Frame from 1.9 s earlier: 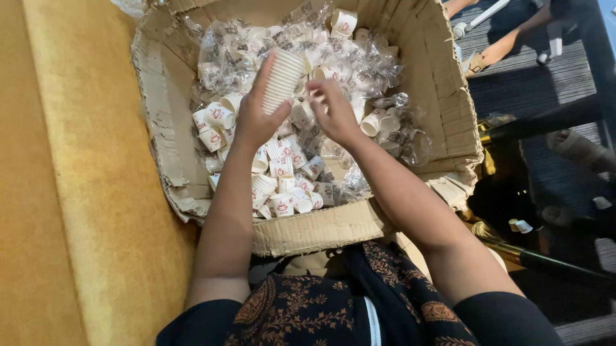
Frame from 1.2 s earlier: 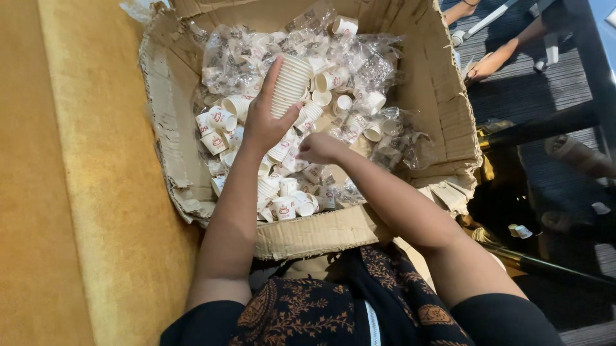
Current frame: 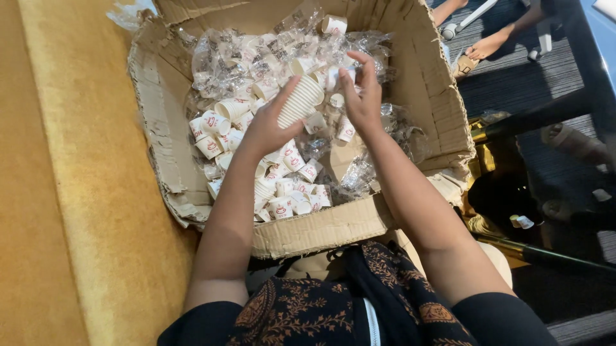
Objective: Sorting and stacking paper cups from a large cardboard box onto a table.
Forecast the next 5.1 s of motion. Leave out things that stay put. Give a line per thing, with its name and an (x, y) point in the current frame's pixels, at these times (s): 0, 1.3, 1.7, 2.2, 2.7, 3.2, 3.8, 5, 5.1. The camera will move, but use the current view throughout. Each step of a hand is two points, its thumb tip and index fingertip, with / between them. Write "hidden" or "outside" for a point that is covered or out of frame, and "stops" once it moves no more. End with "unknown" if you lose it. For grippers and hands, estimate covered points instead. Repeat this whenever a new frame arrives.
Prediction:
tall stack of white paper cups: (298, 102) (307, 116) (285, 88) (286, 90) (287, 90) (290, 91) (290, 92) (297, 99) (298, 98)
white paper cup with red print: (339, 79) (319, 83) hidden hidden hidden hidden hidden hidden hidden
left hand: (302, 124)/(296, 75) (307, 138)/(311, 92) (291, 110)/(274, 59) (293, 112)/(276, 62) (294, 113)/(278, 62) (295, 114)/(280, 63) (294, 115)/(280, 65) (299, 125)/(291, 74) (300, 124)/(292, 73)
right hand: (334, 76)/(342, 58) (329, 84)/(321, 82) (306, 128)/(301, 124) (302, 146)/(301, 138) (324, 130)/(327, 126) (307, 163)/(293, 146) (307, 137)/(306, 118) (328, 122)/(326, 118) (325, 116)/(326, 115)

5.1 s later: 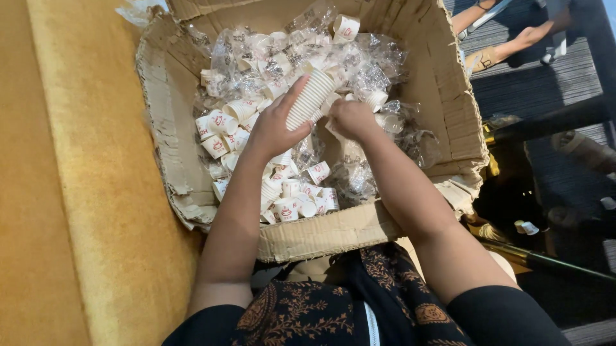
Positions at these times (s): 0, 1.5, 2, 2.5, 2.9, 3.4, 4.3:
tall stack of white paper cups: (309, 98) (314, 105) (256, 206) (427, 110) (438, 69) (469, 64) hidden
left hand: (309, 125)/(304, 72) (314, 130)/(309, 81) (272, 190)/(271, 152) (380, 110)/(379, 119) (334, 175)/(336, 157) (140, 245)/(136, 226) (229, 102)/(194, 96)
right hand: (334, 117)/(335, 116) (333, 128)/(330, 72) (267, 207)/(251, 179) (404, 122)/(427, 98) (416, 98)/(448, 77) (441, 100)/(465, 97) (349, 139)/(346, 125)

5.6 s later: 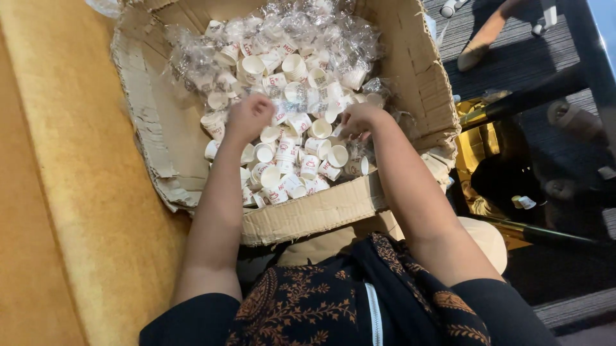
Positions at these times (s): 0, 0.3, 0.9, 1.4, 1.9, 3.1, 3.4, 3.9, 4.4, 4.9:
short stack of white paper cups: hidden hidden hidden (296, 107) (285, 105) (286, 99) (269, 89) (275, 89) (289, 97) (276, 88)
clear plastic wrapper: (306, 98) (315, 73) (310, 70) (296, 76) hidden hidden hidden hidden hidden hidden
left hand: (274, 111)/(269, 105) (274, 101)/(256, 68) (297, 119)/(294, 114) (308, 121)/(294, 92) (303, 115)/(286, 95) (301, 110)/(296, 74) (291, 88)/(270, 76) (295, 91)/(278, 76) (301, 115)/(295, 70) (296, 90)/(278, 77)
right hand: (340, 140)/(344, 132) (333, 120)/(337, 86) (329, 99)/(336, 76) (308, 116)/(307, 115) (320, 107)/(324, 98) (294, 106)/(291, 103) (299, 118)/(293, 106) (320, 138)/(309, 107) (295, 99)/(292, 100) (327, 105)/(335, 78)

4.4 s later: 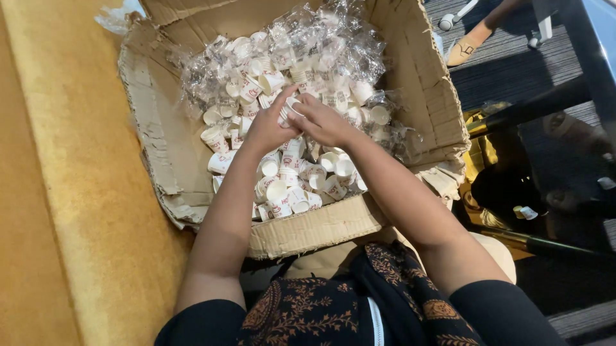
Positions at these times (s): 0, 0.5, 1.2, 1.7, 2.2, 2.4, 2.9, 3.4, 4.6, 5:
short stack of white paper cups: (289, 111) (276, 103) (285, 114) (272, 99) (279, 106) (289, 111) (272, 99) (283, 107) (280, 107) (268, 94)
white paper cup with red print: hidden hidden hidden hidden (330, 92) (302, 98) hidden hidden hidden hidden
left hand: (301, 129)/(295, 85) (296, 104)/(278, 93) (303, 124)/(291, 80) (289, 97)/(271, 82) (296, 110)/(286, 86) (303, 121)/(295, 83) (290, 100)/(275, 85) (302, 112)/(294, 86) (299, 114)/(284, 76) (285, 95)/(266, 76)
right hand: (294, 113)/(291, 114) (326, 118)/(333, 93) (292, 106)/(292, 94) (286, 145)/(289, 147) (323, 101)/(333, 81) (305, 97)/(302, 84) (322, 133)/(325, 129) (296, 108)/(288, 95) (306, 89)/(309, 100) (297, 101)/(297, 100)

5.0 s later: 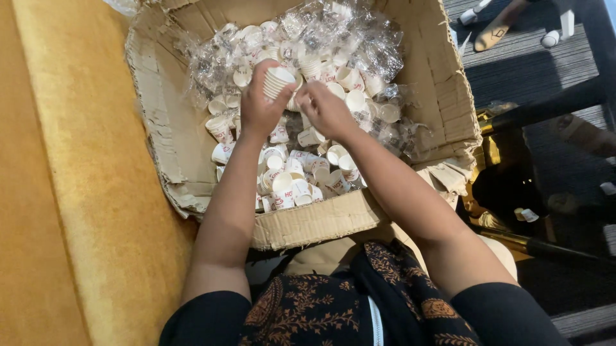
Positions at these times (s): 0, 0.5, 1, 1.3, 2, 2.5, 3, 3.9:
short stack of white paper cups: (277, 84) (275, 86) (297, 103) (300, 107) (291, 94) (276, 79) (297, 101) (294, 89)
white paper cup with red print: hidden (309, 91) (313, 98) (315, 102) hidden hidden hidden hidden
left hand: (294, 84)/(275, 64) (295, 89)/(277, 64) (313, 116)/(310, 77) (315, 121)/(315, 85) (307, 101)/(293, 58) (290, 80)/(273, 56) (313, 110)/(299, 62) (308, 97)/(293, 58)
right hand: (306, 91)/(306, 90) (313, 99)/(313, 84) (317, 97)/(322, 110) (324, 87)/(318, 100) (327, 77)/(330, 80) (324, 94)/(340, 86) (315, 79)/(315, 88) (330, 93)/(345, 65)

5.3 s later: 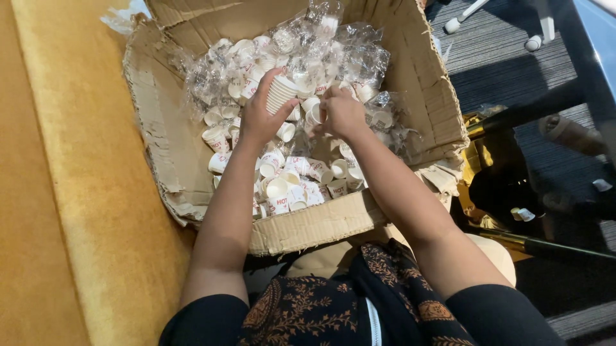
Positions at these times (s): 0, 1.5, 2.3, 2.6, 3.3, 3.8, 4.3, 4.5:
short stack of white paper cups: (279, 94) (277, 92) (294, 104) (288, 96) (295, 105) (308, 123) (294, 102) (295, 100)
left hand: (297, 101)/(279, 68) (292, 98)/(270, 64) (304, 115)/(296, 78) (300, 108)/(286, 69) (307, 118)/(301, 77) (312, 141)/(321, 101) (304, 115)/(293, 75) (304, 114)/(294, 75)
right hand: (318, 135)/(326, 123) (306, 126)/(306, 120) (317, 78)/(319, 73) (327, 136)/(331, 136) (348, 78)/(347, 71) (322, 112)/(318, 111) (329, 139)/(327, 135) (318, 132)/(329, 104)

